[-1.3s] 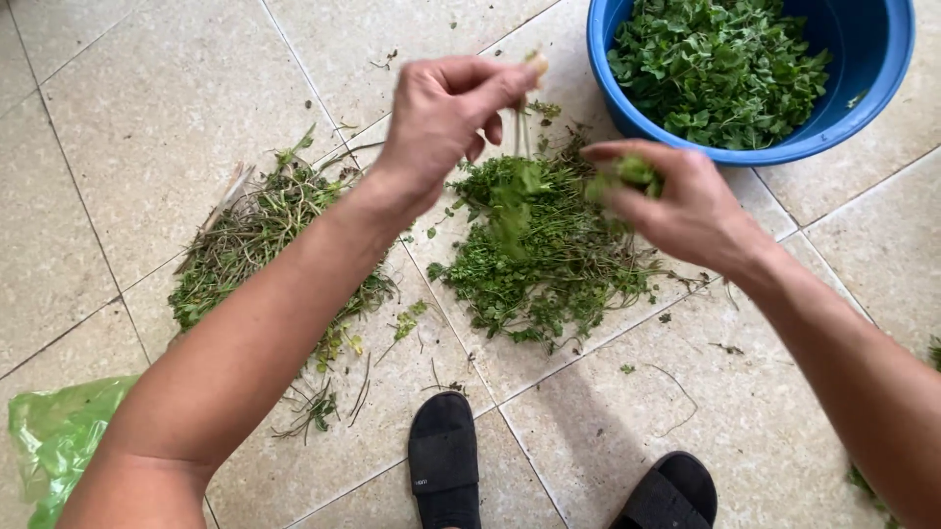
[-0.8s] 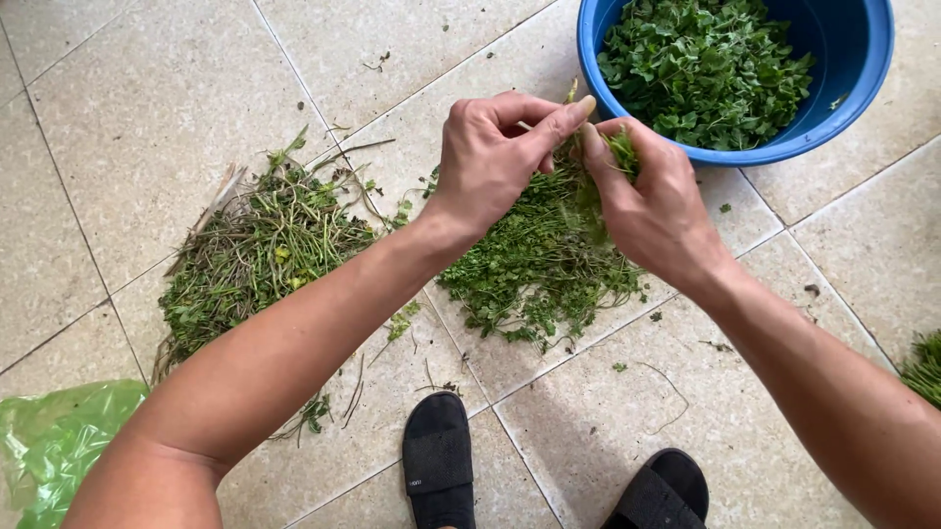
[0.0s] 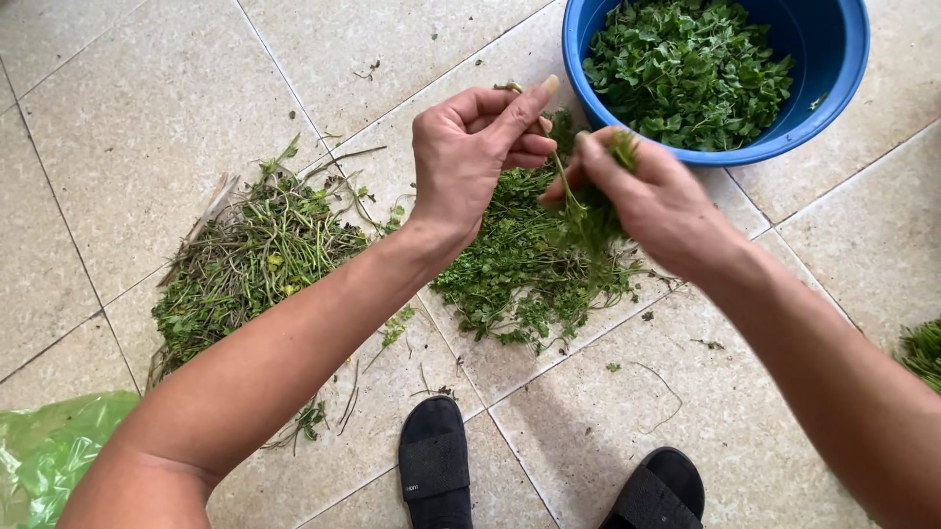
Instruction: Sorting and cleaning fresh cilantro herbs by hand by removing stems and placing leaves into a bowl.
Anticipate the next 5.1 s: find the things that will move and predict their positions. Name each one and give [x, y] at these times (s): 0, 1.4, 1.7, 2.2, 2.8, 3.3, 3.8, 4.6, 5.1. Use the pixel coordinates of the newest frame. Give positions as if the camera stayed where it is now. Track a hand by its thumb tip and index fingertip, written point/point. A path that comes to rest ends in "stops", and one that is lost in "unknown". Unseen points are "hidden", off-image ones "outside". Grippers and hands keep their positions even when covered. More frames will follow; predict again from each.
bunch of trimmed cilantro: [612, 173] [576, 194] [613, 181] [698, 142] [695, 109] [619, 180] [621, 176] [599, 198] [656, 147]
cilantro sprig: hidden [539, 196] [531, 179] [570, 172] [581, 175] [574, 153] [557, 123] hidden hidden
cilantro sprig: hidden hidden hidden hidden hidden hidden hidden [528, 201] [556, 166]
left hand: [534, 96]/[533, 105] [369, 276]/[357, 279] [492, 211]/[491, 180] [505, 225]/[502, 222] [604, 153]/[594, 151] [578, 109]/[567, 117] [529, 84]/[523, 98] [470, 223]/[471, 207] [564, 138]/[561, 138]
right hand: [598, 140]/[578, 169] [575, 210]/[585, 195] [582, 200]/[592, 183] [640, 148]/[643, 170] [637, 119]/[637, 122] [581, 182]/[570, 171] [595, 167]/[584, 194] [577, 212]/[582, 208] [597, 178]/[591, 137]

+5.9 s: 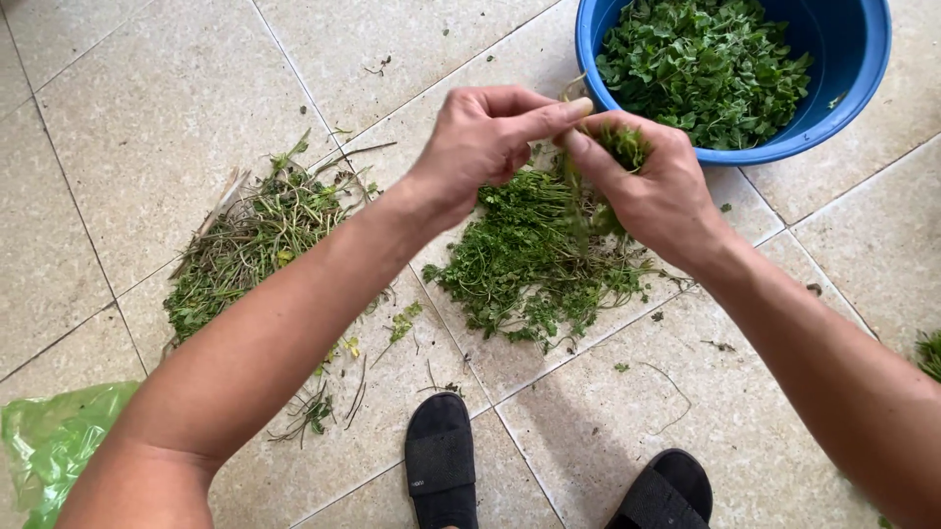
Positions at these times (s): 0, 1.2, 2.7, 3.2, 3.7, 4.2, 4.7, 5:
bunch of trimmed cilantro: [623, 151] [611, 169] [609, 197] [675, 188] [624, 181] [638, 199] [612, 185] [624, 181]
cilantro sprig: hidden hidden [568, 160] [561, 204] [575, 181] [577, 179] [558, 170] [563, 165]
left hand: [567, 116]/[562, 126] [557, 105]/[551, 101] [495, 226]/[492, 215] [573, 169]/[573, 168] [565, 156]/[567, 154] [551, 160]/[544, 166] [544, 154]/[538, 164] [543, 148]/[539, 160]
right hand: [575, 147]/[561, 142] [591, 149]/[581, 168] [587, 207]/[602, 198] [631, 167]/[615, 180] [583, 187]/[576, 187] [598, 189]/[585, 205] [572, 181]/[574, 172] [594, 164]/[583, 181]

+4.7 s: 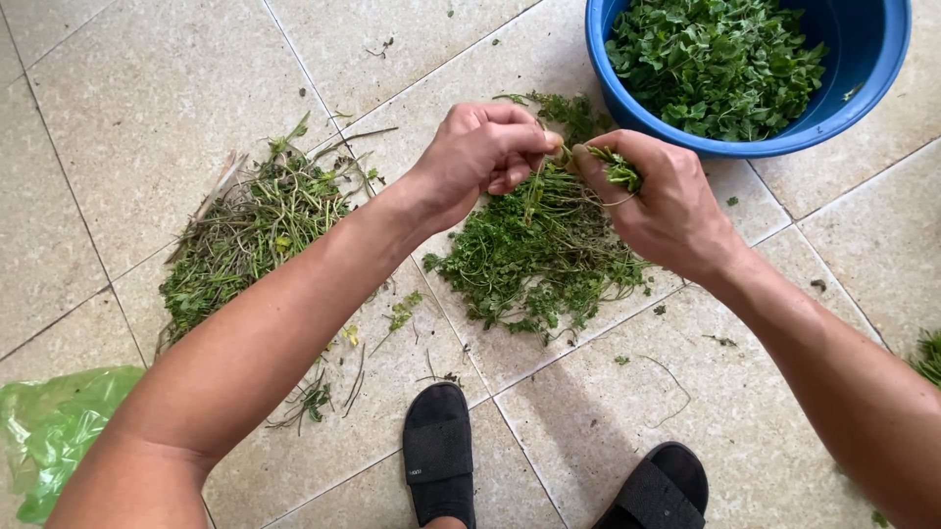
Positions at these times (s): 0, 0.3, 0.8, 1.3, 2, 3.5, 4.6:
bunch of trimmed cilantro: [619, 172] [631, 167] [628, 202] [619, 174] [645, 182] [634, 163] [605, 183]
cilantro sprig: hidden hidden hidden hidden [592, 183] [572, 149] [559, 175]
left hand: [549, 139]/[542, 149] [548, 132]/[544, 144] [486, 205]/[462, 224] [353, 301]/[342, 285] [580, 179]/[579, 176] [566, 118]/[567, 120] [537, 84]/[523, 101]
right hand: [577, 167]/[579, 157] [601, 149]/[589, 167] [609, 171]/[594, 191] [609, 178]/[635, 166] [595, 191]/[603, 204] [616, 144]/[595, 161] [573, 169]/[573, 182]

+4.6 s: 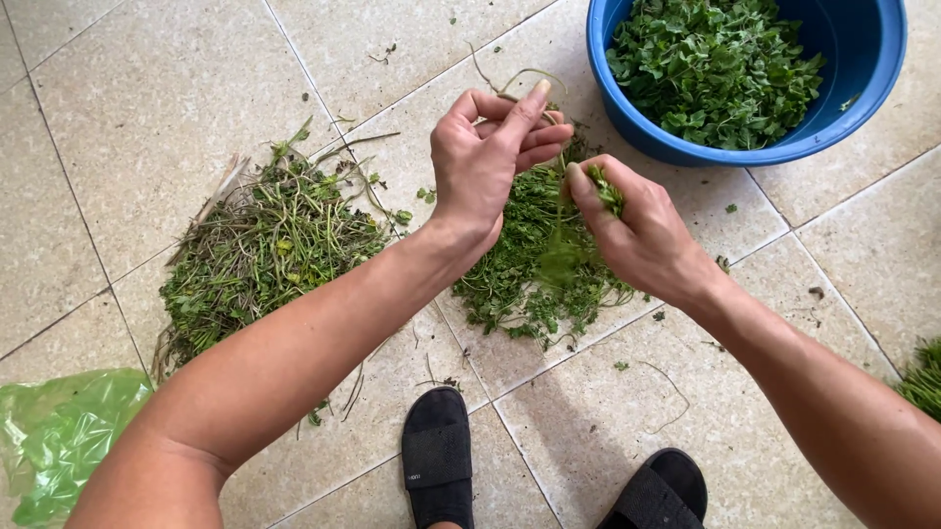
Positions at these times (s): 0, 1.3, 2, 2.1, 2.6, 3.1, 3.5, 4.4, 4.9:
bunch of trimmed cilantro: [606, 193] [639, 226] [624, 246] [621, 223] [587, 215] [603, 170] [649, 224] [652, 209] [583, 199]
cilantro sprig: hidden hidden hidden hidden hidden hidden hidden [522, 167] [547, 132]
left hand: [537, 93]/[523, 110] [275, 273]/[270, 262] [468, 243]/[454, 257] [474, 225]/[464, 235] [534, 177]/[523, 189] [558, 177]/[556, 169] [295, 288]/[289, 285] [500, 129]/[497, 124] [530, 82]/[527, 78]
right hand: [573, 178]/[573, 190] [624, 191]/[610, 209] [588, 223]/[591, 247] [579, 229]/[587, 248] [554, 212]/[559, 193] [593, 178]/[588, 178] [637, 178]/[623, 193] [613, 184]/[598, 200] [555, 221]/[553, 201]

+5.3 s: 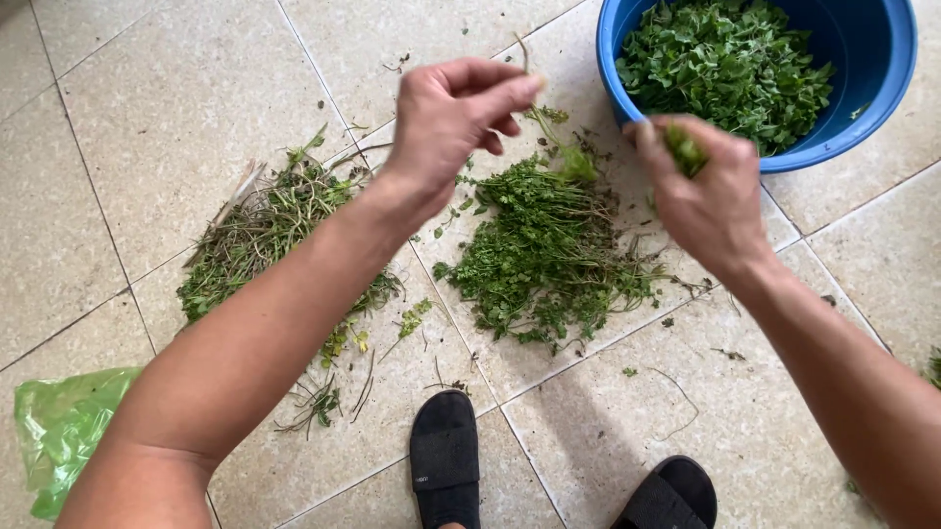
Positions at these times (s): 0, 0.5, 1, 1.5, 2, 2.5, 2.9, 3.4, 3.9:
bunch of trimmed cilantro: [682, 150] [631, 162] [628, 166] [619, 183] [601, 177] [627, 241] [657, 170] [634, 143] [639, 145]
cilantro sprig: [553, 135] [582, 150] [587, 144] hidden hidden hidden hidden hidden hidden
cilantro sprig: hidden hidden hidden hidden hidden [565, 166] [574, 123] [599, 122] [611, 139]
left hand: [531, 83]/[524, 82] [583, 126]/[578, 121] [565, 115]/[563, 110] [344, 287]/[333, 282] [469, 226]/[459, 224] [543, 165]/[550, 166] [574, 90]/[573, 93] [593, 100]/[593, 106] [604, 122]/[606, 118]
right hand: [633, 148]/[624, 150] [603, 145]/[594, 160] [602, 149]/[588, 171] [597, 185]/[606, 195] [582, 186]/[600, 181] [614, 256]/[612, 235] [619, 175]/[611, 173] [600, 134]/[591, 129] [619, 130]/[605, 152]

